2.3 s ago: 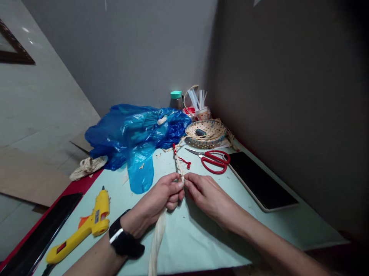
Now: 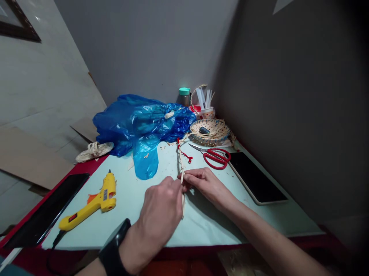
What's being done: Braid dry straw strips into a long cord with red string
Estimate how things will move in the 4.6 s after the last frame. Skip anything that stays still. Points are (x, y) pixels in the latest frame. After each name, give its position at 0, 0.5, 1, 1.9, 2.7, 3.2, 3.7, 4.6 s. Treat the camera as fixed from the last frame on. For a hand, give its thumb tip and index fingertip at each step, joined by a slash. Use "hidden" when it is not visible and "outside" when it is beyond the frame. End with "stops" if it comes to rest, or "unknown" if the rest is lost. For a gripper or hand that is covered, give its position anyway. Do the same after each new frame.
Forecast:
left hand: (181, 188)/(185, 193) (182, 174)/(183, 178) (189, 176)/(189, 182) (186, 179)/(188, 182) (178, 183)/(181, 193) (179, 174)/(180, 181) (187, 177)/(187, 181) (186, 176)/(181, 185)
right hand: (184, 175)/(182, 189) (184, 176)/(183, 188) (183, 179)/(183, 187) (187, 181)/(186, 176) (184, 178)/(183, 191) (185, 176)/(187, 189) (187, 181)/(183, 182) (192, 192)/(184, 191)

